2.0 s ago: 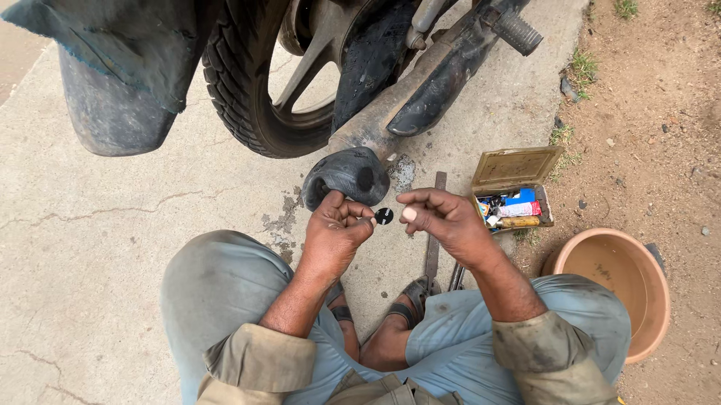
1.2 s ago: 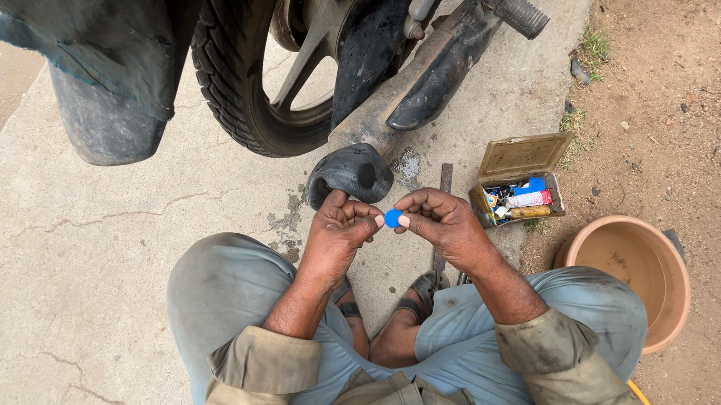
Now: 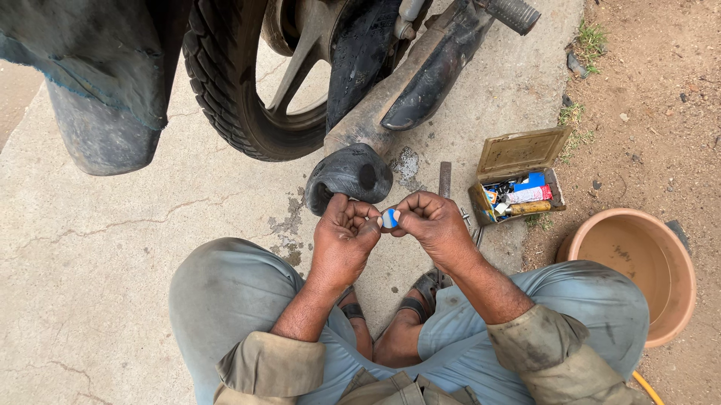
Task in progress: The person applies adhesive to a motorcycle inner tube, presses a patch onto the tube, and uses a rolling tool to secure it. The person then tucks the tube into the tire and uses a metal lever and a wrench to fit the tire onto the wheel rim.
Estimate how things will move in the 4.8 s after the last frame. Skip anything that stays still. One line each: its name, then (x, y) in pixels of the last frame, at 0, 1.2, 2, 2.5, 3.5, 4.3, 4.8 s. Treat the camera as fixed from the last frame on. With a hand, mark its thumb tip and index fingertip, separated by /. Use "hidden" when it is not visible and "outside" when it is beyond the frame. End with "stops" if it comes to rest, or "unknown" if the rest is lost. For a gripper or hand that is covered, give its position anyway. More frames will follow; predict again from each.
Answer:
small round rubber patch: (390, 218) (395, 216) (393, 219) (424, 190) (397, 152) (383, 153) (384, 152)
blue patch backing film: (392, 218) (397, 217) (397, 221) (429, 192) (403, 152) (390, 155) (392, 154)
black rubber inner tube: (349, 175) (349, 175) (349, 175) (349, 175) (356, 201) (358, 202) (362, 205)
left hand: (376, 223)/(365, 214) (374, 217)/(355, 215) (369, 219)/(352, 213) (387, 226)/(361, 217) (333, 194)/(353, 188) (340, 186)/(355, 177) (344, 185)/(360, 180)
right hand: (397, 215)/(394, 214) (401, 216)/(399, 207) (401, 218)/(398, 210) (434, 191)/(436, 179) (401, 159)/(406, 154) (388, 164)/(394, 156) (389, 165)/(394, 156)

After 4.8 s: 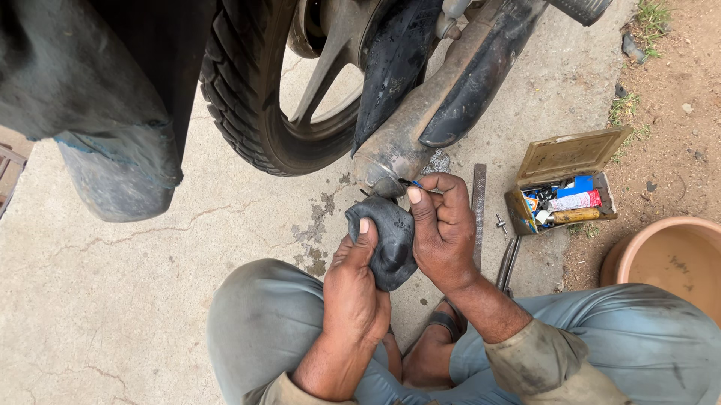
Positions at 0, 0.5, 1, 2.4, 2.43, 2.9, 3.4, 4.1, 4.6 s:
small round rubber patch: (408, 182) (434, 182) (430, 241) (411, 254) (412, 254) (411, 247) (412, 242) (402, 237) (400, 237)
blue patch backing film: (417, 185) (444, 181) (439, 235) (414, 259) (412, 260) (421, 245) (419, 240) (409, 236) (407, 235)
black rubber inner tube: (382, 239) (389, 230) (392, 226) (392, 228) (392, 228) (389, 229) (389, 230) (381, 223) (380, 222)
left hand: (362, 223)/(380, 213) (359, 217)/(383, 211) (373, 218)/(397, 220) (373, 225)/(397, 226) (374, 224)/(398, 226) (372, 225)/(396, 225) (375, 226)/(399, 228) (400, 242)/(393, 217) (400, 243)/(394, 218)
right hand: (414, 198)/(419, 187) (444, 192)/(447, 185) (445, 245)/(440, 240) (418, 269)/(426, 260) (418, 270)/(426, 261) (421, 259)/(425, 253) (421, 254)/(426, 250) (413, 247)/(416, 243) (411, 247)/(414, 241)

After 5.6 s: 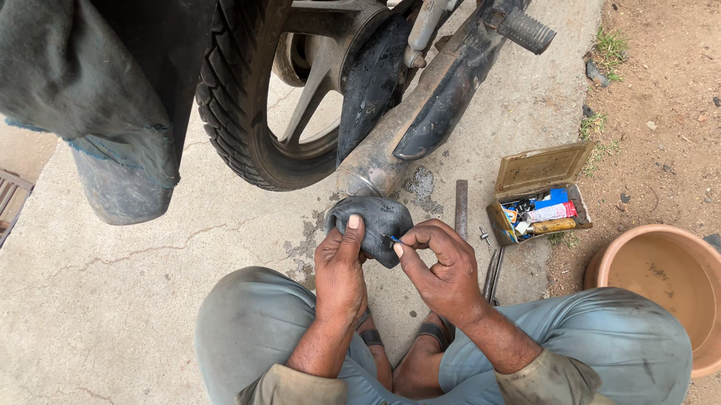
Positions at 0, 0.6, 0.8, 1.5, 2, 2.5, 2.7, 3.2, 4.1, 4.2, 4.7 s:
small round rubber patch: (386, 240) (381, 235) (369, 230) (367, 240) (337, 226) (382, 217) (392, 184) (389, 177) (384, 175) stops
blue patch backing film: (395, 240) (399, 233) (435, 226) hidden hidden hidden hidden hidden hidden hidden hidden
black rubber inner tube: (370, 227) (365, 226) (356, 225) (365, 237) (343, 227) (369, 208) (374, 180) (385, 172) stops
left hand: (351, 220)/(370, 225) (343, 220)/(363, 219) (370, 231)/(356, 213) (353, 223)/(362, 220) (317, 219)/(329, 217) (380, 211)/(377, 208) (389, 178)/(376, 170) (396, 170)/(379, 158) (409, 190)/(391, 165) stops
right hand: (399, 248)/(406, 243) (407, 242)/(411, 237) (439, 236)/(441, 222) (376, 239)/(373, 233) (408, 239)/(408, 190) (388, 211)/(383, 213) (403, 179)/(393, 190) (398, 172)/(400, 182) (564, 206)/(571, 207) (577, 214)/(585, 220) (556, 217)/(561, 224)

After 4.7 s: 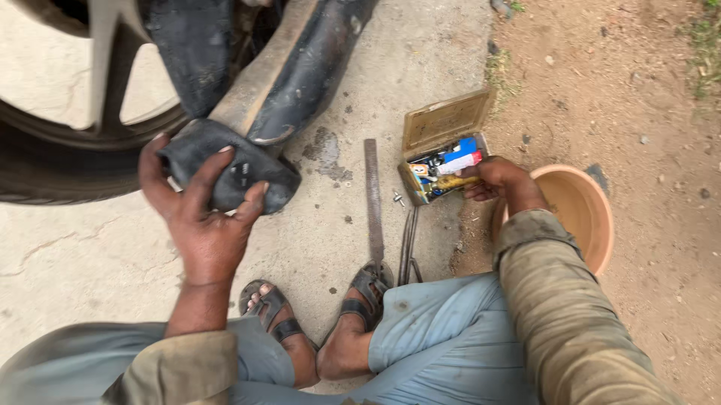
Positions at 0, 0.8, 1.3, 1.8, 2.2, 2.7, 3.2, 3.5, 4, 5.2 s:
black rubber inner tube: (229, 168) (208, 185) (203, 185) (196, 180) (195, 186) (194, 176) (192, 177) (187, 171) (187, 179) (181, 170)
roller tool with yellow wooden handle: (453, 181) (337, 217) (273, 228) (257, 219) (257, 230) (251, 207) (257, 209) (263, 205) (273, 219) (260, 195)
left hand: (272, 191)/(236, 162) (257, 208)/(212, 173) (254, 208)/(215, 170) (257, 206)/(212, 167) (253, 200)/(210, 165) (258, 198)/(212, 161) (258, 201)/(211, 162) (254, 194)/(206, 157) stops
right hand: (460, 175)/(465, 180) (327, 217)/(325, 189) (273, 225)/(278, 228) (253, 223)/(270, 224) (249, 227)/(267, 229) (253, 219)/(271, 218) (250, 206)/(272, 201) (257, 208)/(278, 199) (260, 211)/(280, 202) (255, 198)/(272, 189)

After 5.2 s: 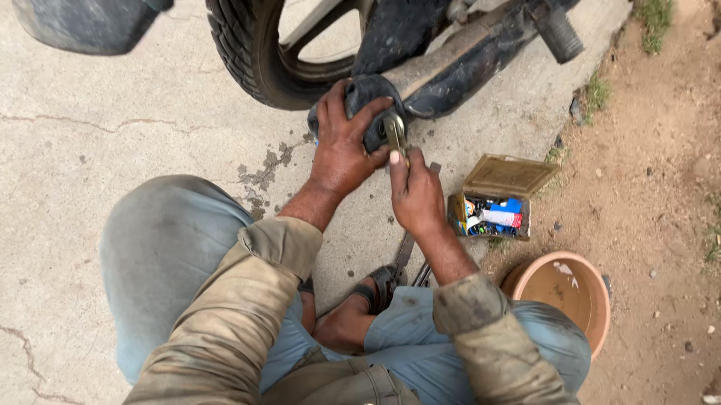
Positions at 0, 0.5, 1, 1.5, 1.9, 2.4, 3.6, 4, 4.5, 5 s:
roller tool with yellow wooden handle: (401, 156) (399, 167) (397, 174) (404, 155) (406, 174) (406, 158) (407, 167) (402, 162) (393, 189) (379, 189)
right hand: (394, 157)/(399, 160) (395, 158)/(401, 161) (395, 172)/(401, 171) (399, 167)/(405, 171) (401, 163)/(405, 168) (401, 161)/(407, 163) (401, 162)/(405, 164) (396, 156)/(399, 162) (395, 170)/(385, 180) (389, 160)/(370, 176)

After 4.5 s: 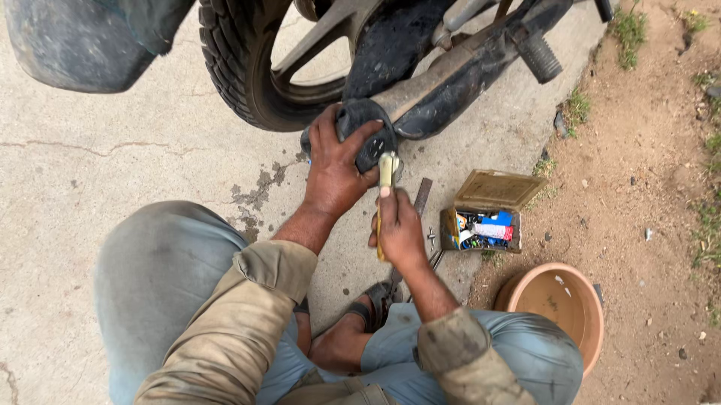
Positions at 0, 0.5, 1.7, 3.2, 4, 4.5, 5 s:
roller tool with yellow wooden handle: (384, 205) (370, 206) (378, 190) (375, 184) (376, 200) (371, 220) (378, 203)
right hand: (385, 187)/(376, 196) (379, 177)/(361, 193) (381, 173)/(368, 191) (372, 157)/(365, 174) (379, 164)/(368, 186) (372, 188)/(363, 208) (379, 186)/(367, 198)

